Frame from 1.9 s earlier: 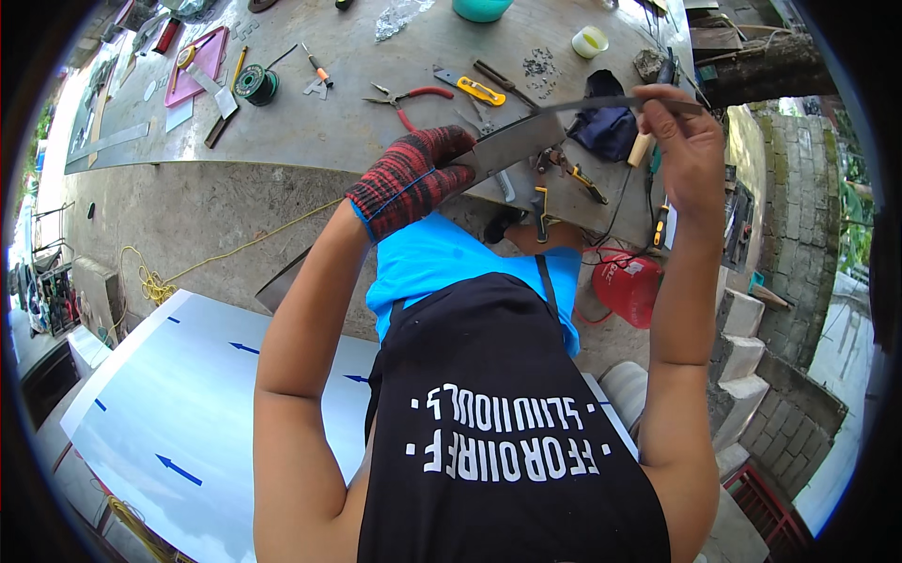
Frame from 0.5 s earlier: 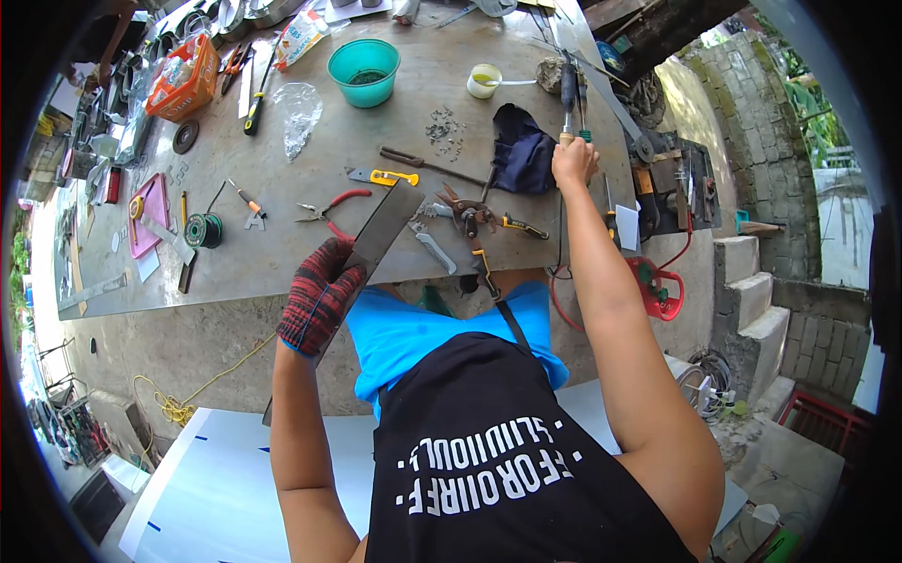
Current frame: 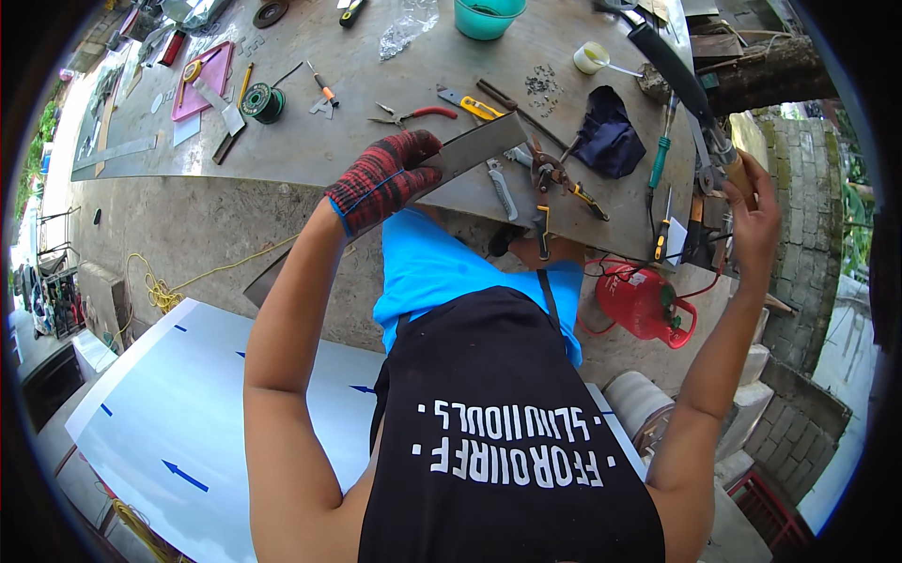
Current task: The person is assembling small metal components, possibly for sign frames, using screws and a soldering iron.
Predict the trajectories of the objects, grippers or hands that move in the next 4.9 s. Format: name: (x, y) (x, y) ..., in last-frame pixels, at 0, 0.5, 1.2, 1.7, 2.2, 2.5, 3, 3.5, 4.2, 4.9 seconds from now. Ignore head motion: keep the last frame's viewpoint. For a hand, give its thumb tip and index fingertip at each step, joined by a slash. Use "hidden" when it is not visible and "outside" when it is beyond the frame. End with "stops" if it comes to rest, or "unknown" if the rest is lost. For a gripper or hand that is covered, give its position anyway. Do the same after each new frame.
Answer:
long folded sheet-metal frame: (465, 152) (483, 167) (487, 172) (488, 175) (498, 176) (499, 177) (503, 180) stops
large wooden-handled soldering iron: (691, 93) (620, 170) (605, 172) (602, 172) (611, 177) (613, 178) (617, 182) stops
left hand: (438, 177)/(440, 152) (453, 190)/(462, 160) (462, 196)/(472, 164) (461, 199)/(475, 164) (468, 200)/(484, 165) (473, 200)/(486, 168) (476, 206)/(492, 173) stops
right hand: (728, 183)/(739, 156) (744, 188)/(719, 147) (740, 173)/(702, 138) (742, 171)/(703, 133) (746, 180)/(713, 143) (746, 181)/(714, 144) (751, 183)/(718, 149) stops

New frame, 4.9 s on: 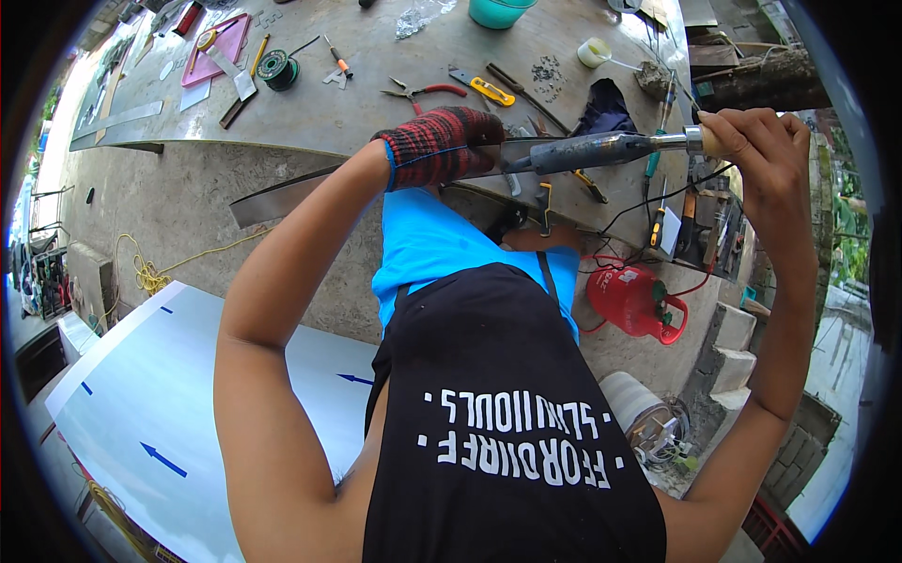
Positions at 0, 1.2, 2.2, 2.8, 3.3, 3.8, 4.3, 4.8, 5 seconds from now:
right hand: (740, 146)/(710, 114) (741, 142)/(708, 111) (751, 147)/(714, 111) (752, 142)/(714, 105) (752, 139)/(712, 104) (752, 139)/(713, 104) (752, 137)/(711, 102) (758, 138)/(717, 102) (762, 141)/(721, 103)

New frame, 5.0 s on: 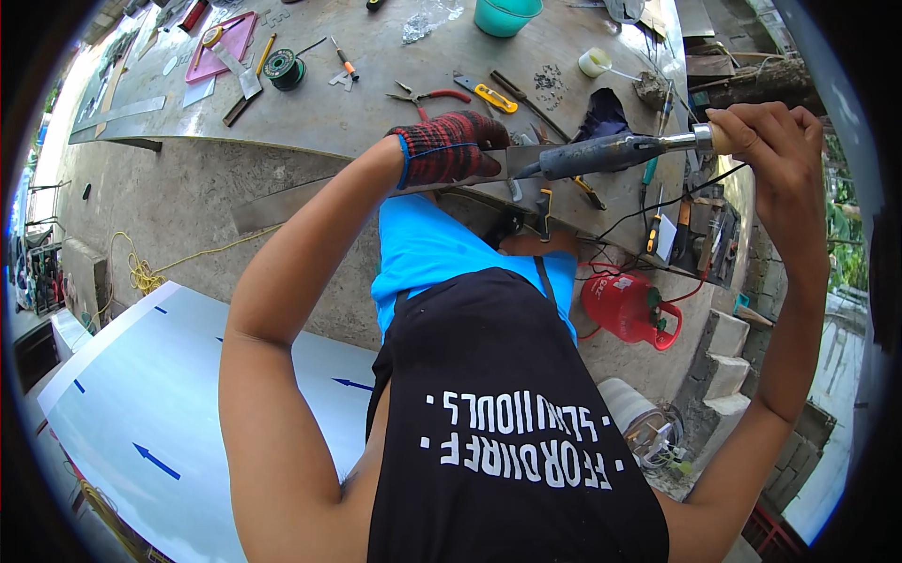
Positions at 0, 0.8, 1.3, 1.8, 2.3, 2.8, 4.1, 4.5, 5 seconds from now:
long folded sheet-metal frame: (519, 159) (518, 158) (519, 157) (519, 157) (516, 156) (517, 155) (515, 156) (496, 149) (482, 144)
large wooden-handled soldering iron: (627, 149) (621, 149) (622, 148) (624, 147) (622, 146) (622, 144) (625, 145) (682, 121) (734, 178)
right hand: (759, 147)/(721, 112) (751, 142)/(714, 108) (752, 137)/(714, 106) (757, 140)/(718, 104) (755, 135)/(716, 101) (761, 135)/(719, 98) (760, 135)/(718, 100) (791, 166)/(773, 129) (756, 257)/(777, 236)

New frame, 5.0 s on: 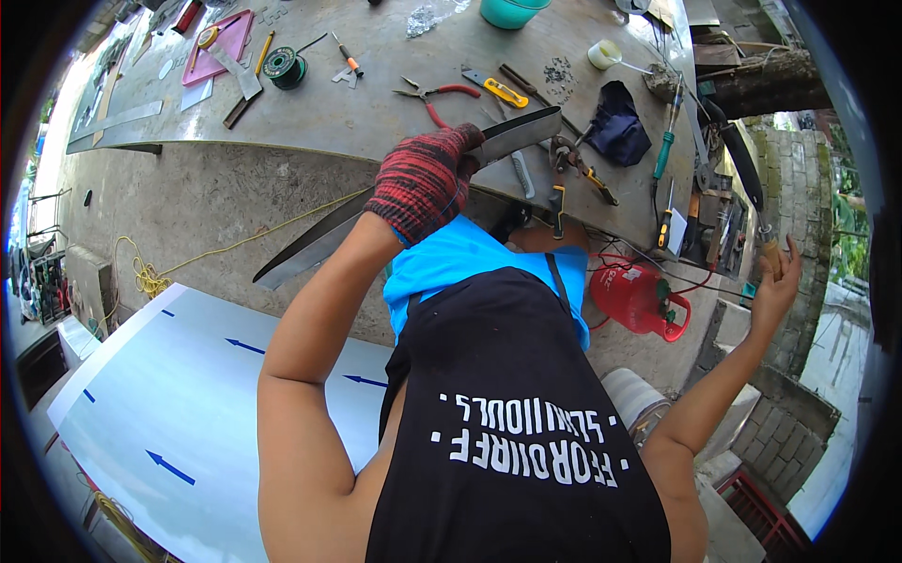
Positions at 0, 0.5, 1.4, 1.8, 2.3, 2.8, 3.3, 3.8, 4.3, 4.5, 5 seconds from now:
long folded sheet-metal frame: (496, 144) (514, 142) (405, 130) (387, 144) (384, 136) (371, 136) (363, 137) (403, 115) (455, 109) (461, 106) (479, 94)
large wooden-handled soldering iron: (746, 176) (739, 195) (666, 113) (669, 108) (659, 106) (657, 109) (658, 109) (667, 111) (675, 120) stops
left hand: (468, 165)/(475, 143) (484, 170)/(495, 151) (391, 159)/(392, 144) (376, 173)/(375, 158) (373, 167)/(370, 154) (365, 168)/(362, 152) (358, 169)/(354, 156) (394, 154)/(391, 140) (444, 153)/(438, 134) (450, 149)/(447, 133) (469, 136)/(471, 118)
right hand: (766, 256)/(787, 236) (734, 263)/(753, 256) (640, 151)/(662, 153) (640, 142)/(658, 145) (628, 142)/(644, 144) (626, 143)/(642, 146) (626, 144)/(638, 147) (646, 149)/(660, 150) (494, 196)/(501, 173) (454, 224)/(460, 189) (426, 248)/(429, 197)

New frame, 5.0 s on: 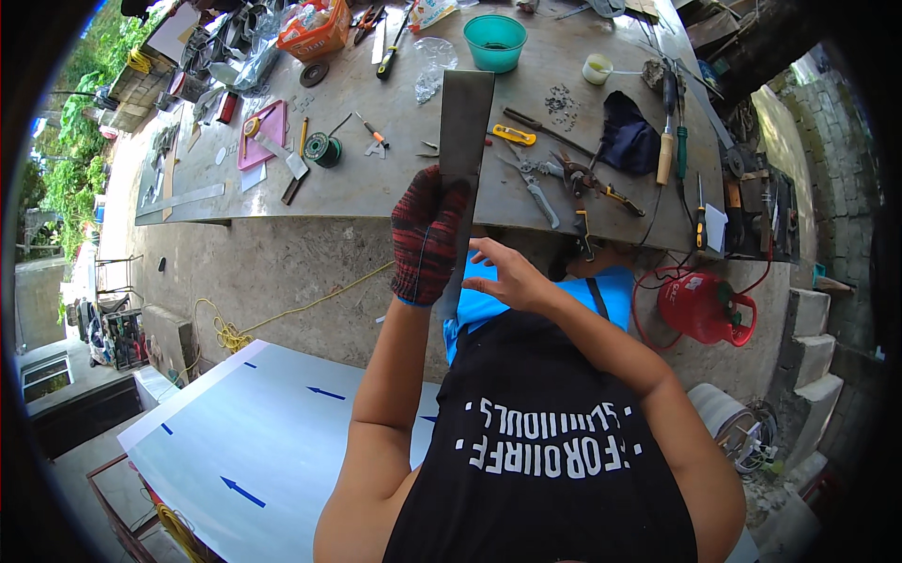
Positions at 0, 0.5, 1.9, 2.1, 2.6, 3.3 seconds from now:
long folded sheet-metal frame: (462, 152) (464, 153) (510, 168) (490, 158) (437, 153) (506, 165)
left hand: (462, 189)/(463, 173) (466, 182)/(457, 161) (487, 258)/(496, 242) (486, 253)/(486, 239) (441, 247)/(401, 226) (476, 273)/(441, 239)
right hand: (463, 288)/(460, 244) (460, 282)/(456, 253) (499, 242)/(483, 227) (499, 229)/(487, 213) (534, 212)/(529, 191) (551, 117)/(545, 119)

